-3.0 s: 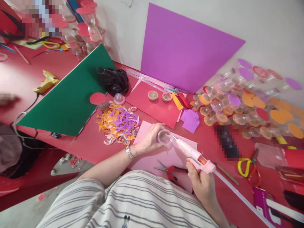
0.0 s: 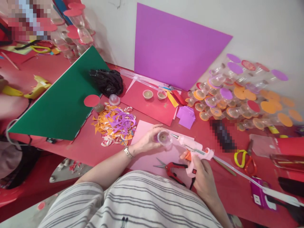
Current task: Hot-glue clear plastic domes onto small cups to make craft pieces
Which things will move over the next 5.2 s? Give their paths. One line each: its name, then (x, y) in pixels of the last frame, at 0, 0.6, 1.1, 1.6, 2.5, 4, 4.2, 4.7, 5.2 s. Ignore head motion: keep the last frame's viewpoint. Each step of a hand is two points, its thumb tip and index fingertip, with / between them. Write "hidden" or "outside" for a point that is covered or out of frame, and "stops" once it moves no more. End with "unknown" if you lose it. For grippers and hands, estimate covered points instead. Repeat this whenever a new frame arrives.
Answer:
pink hot glue gun: (195, 149) (189, 153) (190, 152) (192, 151) hidden (201, 148) stops
small purple foam square: hidden hidden hidden hidden hidden hidden hidden (186, 120) (198, 117)
left hand: (168, 146)/(169, 135) (170, 150)/(168, 138) (168, 148)/(167, 138) (169, 149)/(167, 138) (168, 145)/(167, 136) (168, 146)/(168, 139) (166, 148)/(170, 137) (155, 138)/(165, 126) (154, 129)/(157, 121)
right hand: (193, 158)/(186, 163) (183, 161)/(178, 161) (182, 161)/(181, 160) (184, 160)/(183, 160) unknown

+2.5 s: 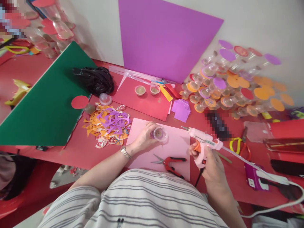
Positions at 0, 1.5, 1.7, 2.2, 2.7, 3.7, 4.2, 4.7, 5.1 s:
small purple foam square: hidden hidden hidden (181, 114) (192, 111) (174, 126) (172, 139) (167, 141) (167, 141)
left hand: (164, 141)/(162, 132) (164, 142)/(164, 135) (163, 144)/(166, 133) (151, 135)/(159, 122) (149, 127)/(151, 118) (171, 121)/(165, 119) (170, 129)/(171, 129) stops

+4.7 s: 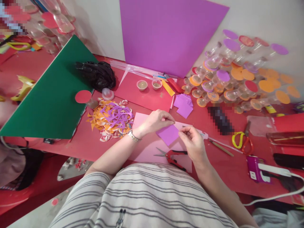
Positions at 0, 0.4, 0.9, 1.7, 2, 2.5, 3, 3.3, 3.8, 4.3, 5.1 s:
left hand: (172, 122)/(173, 124) (171, 122)/(174, 124) (171, 122)/(172, 123) (161, 136)/(166, 130) (163, 138)/(164, 134) (164, 137)/(164, 134) (163, 137)/(164, 134) (165, 138)/(165, 132) (159, 133)/(160, 133) (160, 131)/(162, 133) (163, 136)/(165, 128)
right hand: (178, 132)/(180, 133) (178, 132)/(180, 133) (176, 131)/(178, 134) (160, 147)/(165, 126) (158, 148)/(164, 125) (159, 147)/(165, 125) (156, 147)/(159, 125) (164, 147)/(169, 124) (159, 145)/(162, 124) (159, 143)/(161, 124) (157, 143)/(160, 123)

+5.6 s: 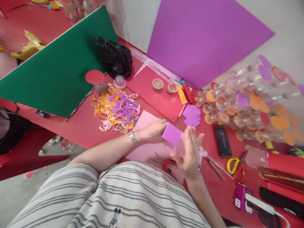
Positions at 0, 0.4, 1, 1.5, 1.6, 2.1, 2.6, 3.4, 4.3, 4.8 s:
left hand: (166, 136)/(167, 134) (166, 138)/(167, 134) (166, 136)/(169, 133) (164, 137)/(169, 130) (164, 137)/(168, 131) (165, 137)/(167, 133) (161, 134)/(164, 134) (167, 136)/(168, 133) (167, 136)/(171, 130) (164, 135)/(172, 128)
right hand: (170, 152)/(186, 130) (161, 146)/(172, 129) (162, 147)/(173, 129) (161, 146)/(173, 128) (161, 145)/(172, 128) (162, 147)/(173, 128) (162, 146)/(173, 128) (164, 147)/(176, 128) (163, 146)/(174, 128) (161, 143)/(172, 126)

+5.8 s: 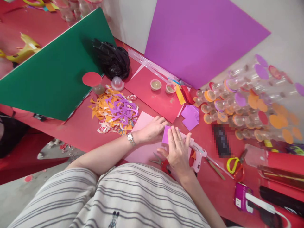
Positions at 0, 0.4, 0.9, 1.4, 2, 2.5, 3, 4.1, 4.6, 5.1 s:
left hand: (163, 133)/(167, 130) (159, 124)/(172, 115) (168, 125)/(178, 113) (167, 125)/(177, 113) (157, 125)/(168, 121) (163, 134)/(165, 134) (163, 133)/(169, 129) (160, 133)/(165, 132) (161, 135)/(165, 134) (166, 134)/(169, 130)
right hand: (159, 146)/(169, 128) (161, 147)/(171, 128) (149, 143)/(159, 121) (150, 142)/(160, 120) (165, 147)/(181, 126) (158, 145)/(171, 127) (161, 145)/(175, 127) (163, 146)/(177, 128) (158, 144)/(170, 126) (160, 145)/(173, 127)

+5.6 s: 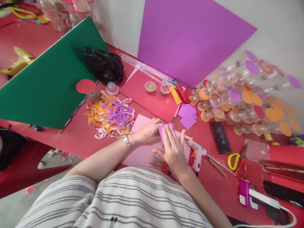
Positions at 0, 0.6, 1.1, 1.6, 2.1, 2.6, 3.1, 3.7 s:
small purple foam square: (165, 134) (166, 132) (166, 132) (164, 131) (165, 133) (164, 131) (160, 121) (170, 98)
left hand: (164, 136)/(166, 133) (161, 139)/(167, 127) (158, 125)/(170, 113) (162, 124)/(170, 112) (156, 127)/(164, 121) (163, 138)/(164, 135) (157, 125)/(159, 124) (168, 106)/(167, 100)
right hand: (154, 146)/(163, 127) (158, 145)/(166, 127) (156, 148)/(167, 127) (147, 143)/(154, 122) (158, 150)/(173, 125) (156, 146)/(165, 127) (178, 151)/(194, 133) (199, 155)/(217, 143)

